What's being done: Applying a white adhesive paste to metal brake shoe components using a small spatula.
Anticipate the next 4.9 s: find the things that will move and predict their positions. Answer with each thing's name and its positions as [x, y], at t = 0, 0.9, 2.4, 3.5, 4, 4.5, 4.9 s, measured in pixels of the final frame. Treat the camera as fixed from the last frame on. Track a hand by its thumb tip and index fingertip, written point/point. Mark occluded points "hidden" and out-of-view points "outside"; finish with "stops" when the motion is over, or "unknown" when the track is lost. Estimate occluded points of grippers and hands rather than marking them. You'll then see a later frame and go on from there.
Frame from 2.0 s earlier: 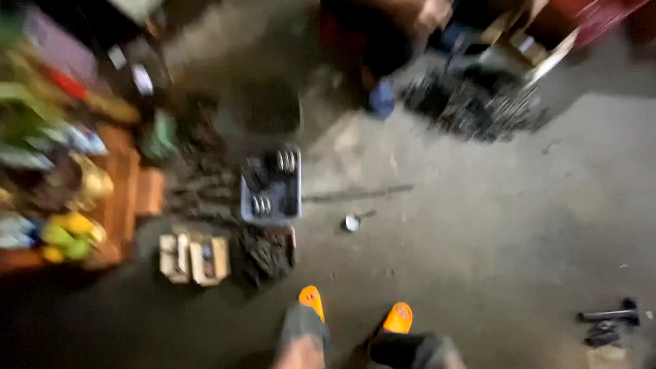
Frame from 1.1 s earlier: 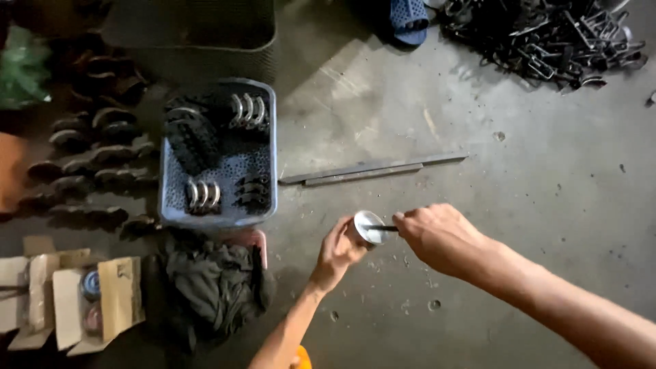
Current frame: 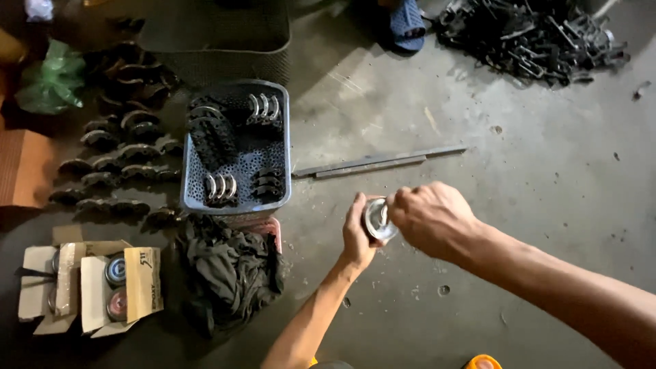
small metal cup of white paste: [379, 218] [392, 212] [397, 196] [413, 174] [399, 198] [402, 191] [404, 187]
small black spatula: [385, 211] [404, 201] [403, 194] [415, 195] [405, 190] stops
left hand: [356, 193]/[383, 202] [369, 205]/[391, 210] [360, 202]/[386, 205] [360, 213]/[376, 200] stops
right hand: [404, 217]/[410, 222] [411, 231]/[420, 243] [408, 222]/[413, 225] [401, 227]/[409, 241] [412, 227]/[407, 211] [402, 226]/[405, 232] [410, 229]/[411, 230]

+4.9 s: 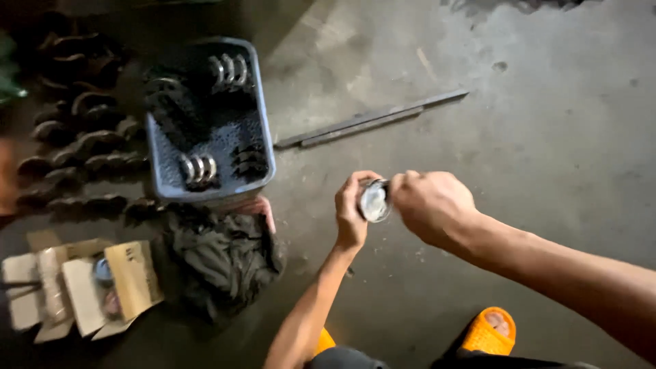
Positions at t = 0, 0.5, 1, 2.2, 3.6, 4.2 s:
small black spatula: [385, 184] [386, 182] [384, 215] [377, 216] [378, 206] [387, 195]
right hand: [410, 197]/[411, 198] [404, 202]/[406, 193] [395, 217]/[402, 229] [405, 222]/[412, 229] [393, 214]/[405, 227] [404, 208]/[411, 216]

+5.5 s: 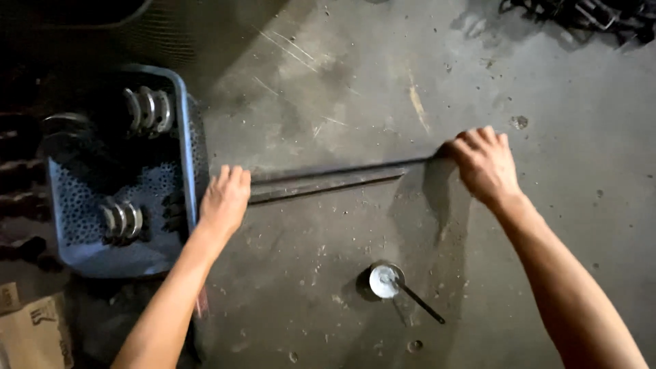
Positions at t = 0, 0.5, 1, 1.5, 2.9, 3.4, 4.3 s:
long metal bar: [354, 171] [368, 119] [320, 123] stops
short metal bar: [323, 189] [323, 189] [367, 223] stops
bundle of black cloth: [128, 313] [128, 313] [128, 313] [128, 313] [160, 345] [162, 320] [140, 339]
pink plastic basket: [201, 302] [201, 302] [201, 302] [201, 302] [187, 321] [261, 324] [169, 346]
open epoxy carton with two tins: [36, 333] [36, 333] [36, 333] [36, 333] [36, 333] [36, 333] [72, 348]
pile of curved brown brake linings: hidden hidden hidden hidden [188, 322] [309, 333] [277, 352]
left hand: [243, 185]/[244, 182] [281, 165]/[275, 150] [313, 229]/[318, 223] outside [182, 362]/[166, 360] [277, 368]/[228, 345] [103, 356]/outside
right hand: [454, 151]/[454, 148] [440, 131]/[431, 119] [437, 222]/[437, 216] [324, 323]/[324, 312] [142, 339]/[141, 334] [160, 315]/[145, 292] [153, 344]/[137, 332]

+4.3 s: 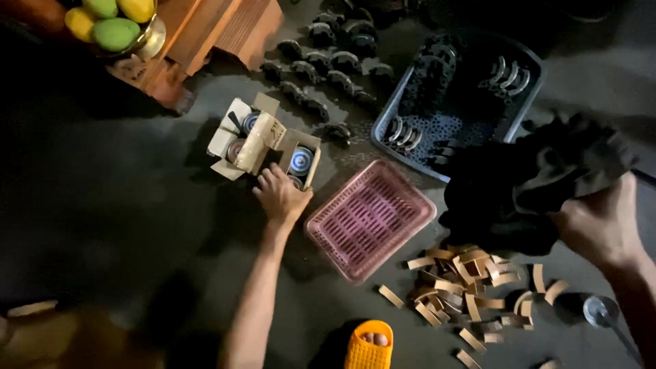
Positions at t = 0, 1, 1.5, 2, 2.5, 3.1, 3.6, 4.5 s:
bundle of black cloth: [533, 184] [550, 173] [560, 166] [547, 222] [402, 148] [280, 152] [285, 145] [285, 145]
pink plastic basket: [370, 219] [370, 219] [370, 219] [313, 239] [281, 173] [271, 182] [276, 182] [269, 154]
open epoxy carton with two tins: [296, 164] [206, 240] [206, 240] [206, 240] [206, 240] [206, 240] [225, 246] [352, 190]
cardboard carton with taped flap: [246, 138] [251, 127] [322, 186] [300, 245] [254, 149] [237, 144] [251, 140] [251, 140]
left hand: [310, 185]/[274, 167] [268, 148]/[228, 124] [320, 210]/[305, 171] [326, 257]/[285, 253] [275, 163]/[240, 157] [259, 179]/[237, 162] [231, 273]/[202, 234] [457, 230]/[474, 211]

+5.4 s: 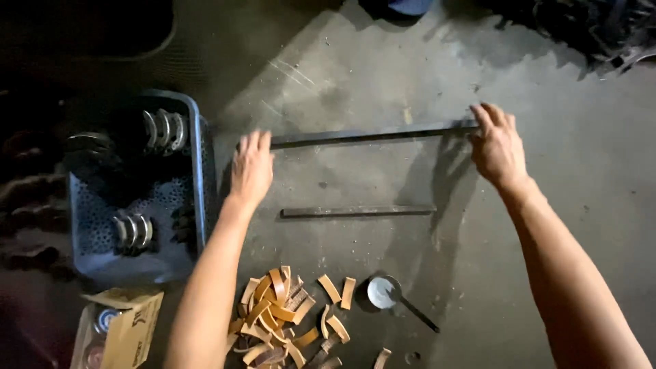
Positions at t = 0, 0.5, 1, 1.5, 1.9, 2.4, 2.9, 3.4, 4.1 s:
small black spatula: [416, 313] [416, 313] [408, 291] [413, 303] stops
long metal bar: [367, 135] [365, 136] [366, 167] stops
pile of curved brown brake linings: [287, 318] [287, 318] [287, 318] [282, 337] [298, 333] [290, 328] [282, 308] [285, 306] [277, 311]
left hand: [273, 156]/[272, 140] [290, 172]/[288, 147] [393, 293]/[381, 251] [259, 329]/[242, 304] [280, 350]/[264, 315] [271, 357]/[257, 336] [250, 355]/[249, 351] [253, 367]/[243, 360] [234, 344]/[227, 337]
right hand: [469, 143]/[472, 116] [466, 154]/[471, 129] [409, 311]/[420, 292] [311, 327]/[304, 304] [300, 318]/[282, 291] [273, 324]/[259, 311] [324, 342]/[320, 339] outside [306, 322]/[298, 303]

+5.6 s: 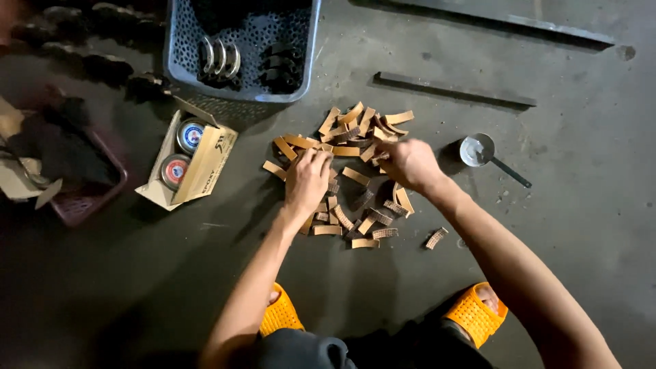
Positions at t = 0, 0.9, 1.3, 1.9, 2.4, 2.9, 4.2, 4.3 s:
left hand: [329, 163]/[332, 160] [322, 186]/[325, 183] [337, 188]/[332, 182] [345, 208]/[337, 195] [353, 214]/[351, 211] [344, 163]/[345, 155] [329, 160]/[326, 154] [325, 161]/[323, 156]
right hand: [381, 159]/[379, 150] [366, 168]/[363, 170] [351, 170]/[341, 174] [437, 200]/[441, 196] [412, 219]/[412, 218] [388, 179]/[392, 171] [391, 144]/[391, 133] [398, 140]/[399, 129]

